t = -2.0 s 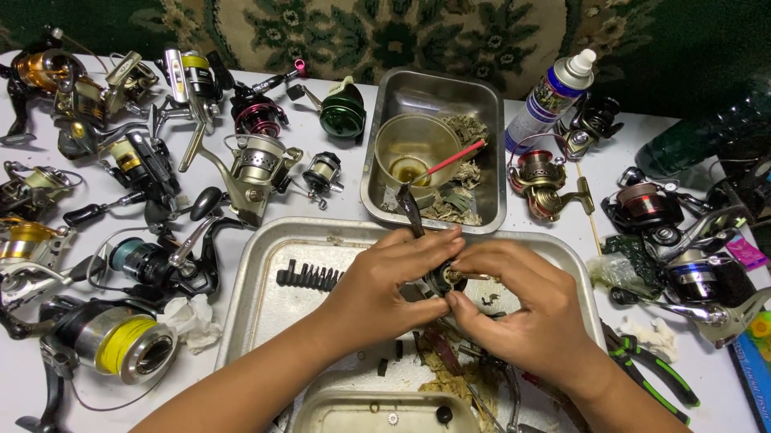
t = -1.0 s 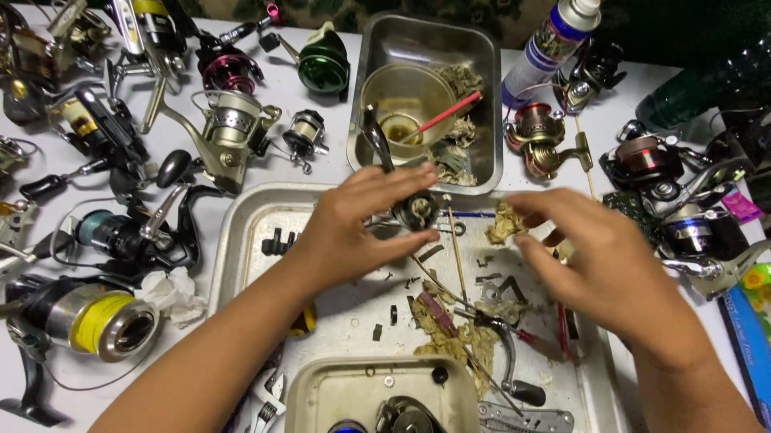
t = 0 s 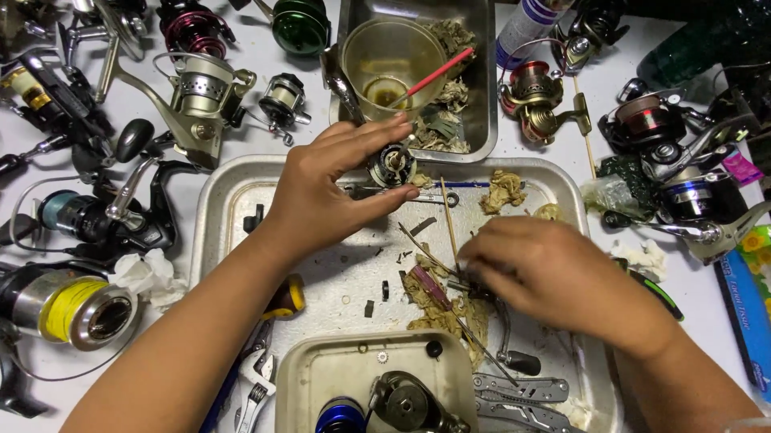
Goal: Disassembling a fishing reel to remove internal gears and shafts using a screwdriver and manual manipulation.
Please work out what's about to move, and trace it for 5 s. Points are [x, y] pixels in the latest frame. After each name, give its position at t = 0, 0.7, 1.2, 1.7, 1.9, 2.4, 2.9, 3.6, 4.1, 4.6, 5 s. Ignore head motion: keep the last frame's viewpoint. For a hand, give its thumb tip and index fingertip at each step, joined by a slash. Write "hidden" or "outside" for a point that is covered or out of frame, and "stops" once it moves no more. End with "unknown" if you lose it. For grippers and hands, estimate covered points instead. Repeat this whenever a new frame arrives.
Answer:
dark fishing reel body with shaft: [389, 165] [391, 169] [415, 210] [434, 229] [433, 230] [433, 230] [432, 225] [430, 223] stops
short thin wooden stick: [422, 248] [420, 249] [562, 140] [509, 167] [488, 176] [488, 188] [522, 180] [535, 181] [524, 194] [519, 205] [511, 209]
left hand: [414, 197]/[405, 126] [418, 203]/[410, 130] [441, 242]/[447, 169] [455, 264]/[462, 189] [454, 262]/[460, 188] [452, 263]/[460, 188] [453, 260]/[460, 187] [451, 259]/[458, 189] [450, 257]/[456, 187] [449, 251]/[456, 181] [444, 251]/[454, 182]
right hand: [473, 270]/[462, 264] [447, 290]/[463, 301] [542, 173]/[563, 144] [517, 204]/[545, 182] [506, 212]/[535, 187] [503, 219]/[530, 201] [507, 218]/[533, 198] [512, 220]/[538, 203] [506, 229]/[531, 208] [494, 234]/[515, 213] [484, 237]/[504, 227]

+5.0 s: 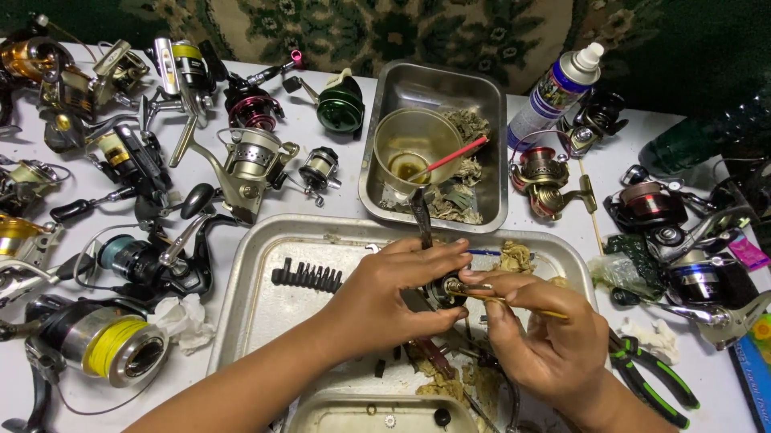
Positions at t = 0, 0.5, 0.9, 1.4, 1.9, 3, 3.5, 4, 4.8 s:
short thin wooden stick: [516, 304] [531, 286] [522, 290] [543, 265] [571, 268] [479, 270] [478, 271] [479, 270] hidden
left hand: [458, 319]/[468, 255] [462, 323]/[472, 254] [459, 321]/[471, 254] [464, 323]/[473, 255] [462, 317]/[451, 265] stops
right hand: [495, 310]/[514, 303] [515, 293]/[537, 282] [504, 300]/[523, 285] [528, 273]/[548, 261] [553, 282]/[556, 268] [462, 294]/[464, 271] [463, 294]/[465, 272] [464, 295]/[468, 271] [458, 296]/[467, 272]

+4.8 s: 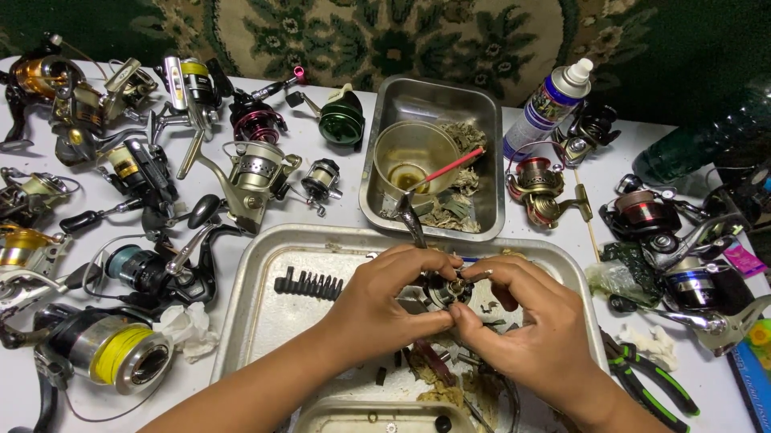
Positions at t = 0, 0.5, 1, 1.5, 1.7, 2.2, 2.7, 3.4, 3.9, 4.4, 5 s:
dark fishing reel body with shaft: [441, 289] [443, 288] [442, 284] [430, 271] [421, 261] [414, 252] [410, 245] [381, 209] [378, 209] [383, 211] [413, 251]
short thin wooden stick: hidden hidden [473, 261] [554, 237] [512, 267] [434, 322] [433, 323] [440, 330] stops
small black ring bearing: [398, 358] [398, 358] [398, 358] [398, 358] [398, 358] [398, 358] [398, 358] [398, 358] [396, 358] [405, 321] [481, 245]
left hand: [457, 316]/[454, 272] [457, 319]/[454, 273] [457, 315]/[451, 267] [446, 305]/[438, 257] [440, 296]/[428, 250] [431, 275]/[413, 239] [427, 273]/[425, 208] [401, 233]/[396, 180] [399, 228]/[391, 177] [403, 236]/[398, 181] [430, 278]/[436, 220]
right hand: [457, 302]/[465, 278] [464, 302]/[464, 277] [469, 297]/[468, 271] [545, 259]/[528, 221] [522, 289]/[508, 248] [464, 369]/[457, 370] [456, 375]/[475, 389] [488, 291]/[460, 249] [410, 354]/[398, 344] [409, 318]/[404, 316] [494, 251]/[490, 233]

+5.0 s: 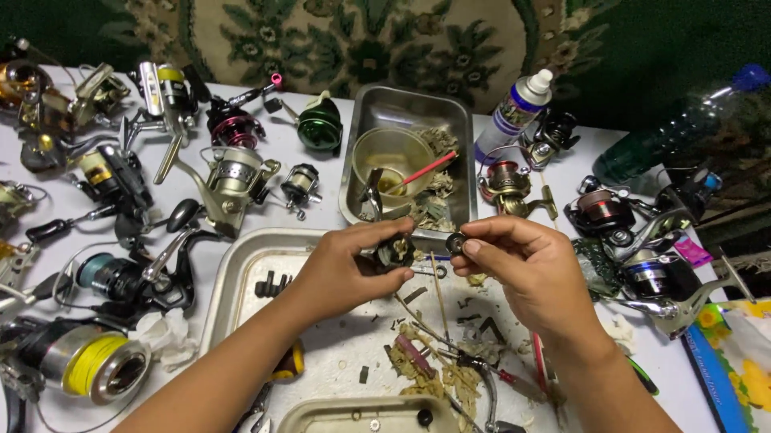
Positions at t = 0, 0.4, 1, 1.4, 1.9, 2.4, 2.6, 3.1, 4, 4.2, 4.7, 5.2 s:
dark fishing reel body with shaft: [392, 250] [394, 261] [396, 266] [406, 272] [409, 275] [408, 275] [408, 274] [413, 276] [423, 293] [423, 296] [426, 285] [427, 265]
small black ring bearing: [455, 243] [461, 239] [446, 253] [426, 269] [421, 273] [419, 274] [420, 274] hidden hidden hidden hidden hidden
left hand: [409, 275]/[413, 220] [411, 283]/[417, 238] [410, 286]/[421, 241] [417, 298]/[434, 249] [419, 300]/[435, 250] [414, 302]/[434, 247] [411, 301]/[422, 261] [423, 300]/[430, 271] [438, 325]/[436, 297] [437, 326]/[434, 302] [436, 312]/[438, 283] [421, 270]/[404, 213]
right hand: [468, 248]/[463, 231] [477, 244]/[473, 225] [463, 257]/[454, 242] [440, 277]/[432, 258] [431, 287]/[423, 255] [428, 289]/[423, 260] [429, 288]/[423, 260] [443, 274]/[429, 249] [444, 295]/[411, 247] [449, 293]/[418, 247] [444, 282]/[419, 246] [438, 272]/[435, 230]

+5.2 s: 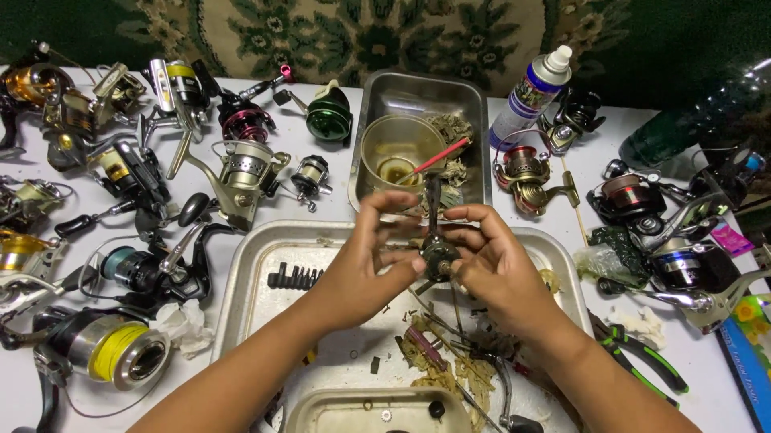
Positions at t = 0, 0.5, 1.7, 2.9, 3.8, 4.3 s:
dark fishing reel body with shaft: [436, 256] [433, 259] [377, 204] [379, 206] [405, 233] [404, 232]
crumpled stained tissue wad: [504, 251] [504, 251] [504, 251] [475, 248] [484, 240] [475, 247]
left hand: [428, 262]/[411, 203] [435, 280]/[437, 212] [369, 203]/[377, 164] [362, 202]/[376, 164] [401, 229]/[395, 195] [401, 229]/[394, 192]
right hand: [448, 263]/[445, 220] [445, 285]/[446, 216] [474, 322]/[459, 306] [496, 259]/[490, 248] [502, 265]/[491, 255] [486, 272]/[475, 259]

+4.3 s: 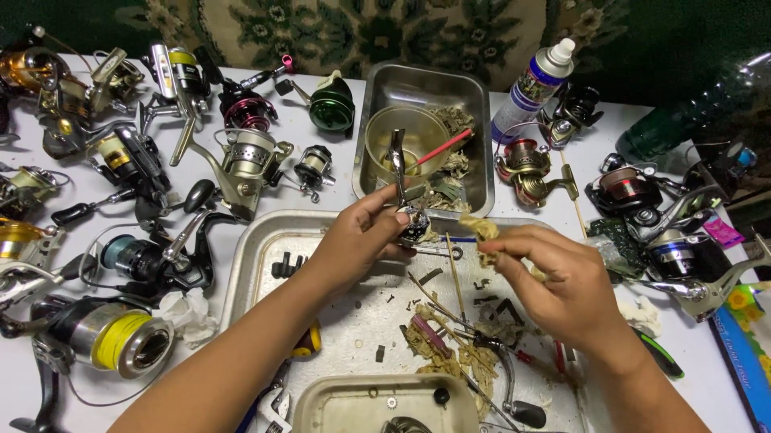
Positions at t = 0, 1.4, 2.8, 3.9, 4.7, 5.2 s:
dark fishing reel body with shaft: [410, 223] [405, 215] [403, 214] [400, 208] [394, 198] [387, 194]
crumpled stained tissue wad: [483, 236] [454, 242] [478, 249] [469, 269] stops
left hand: [408, 218]/[399, 183] [402, 210]/[399, 177] [399, 209]/[386, 178] [394, 200]/[385, 171] [386, 195]/[385, 163] [376, 190]/[379, 158]
right hand: [494, 261]/[482, 247] [474, 272]/[455, 250] [504, 250]/[494, 246] [513, 251]/[493, 215] [450, 253]/[432, 229] [460, 295]/[447, 265]

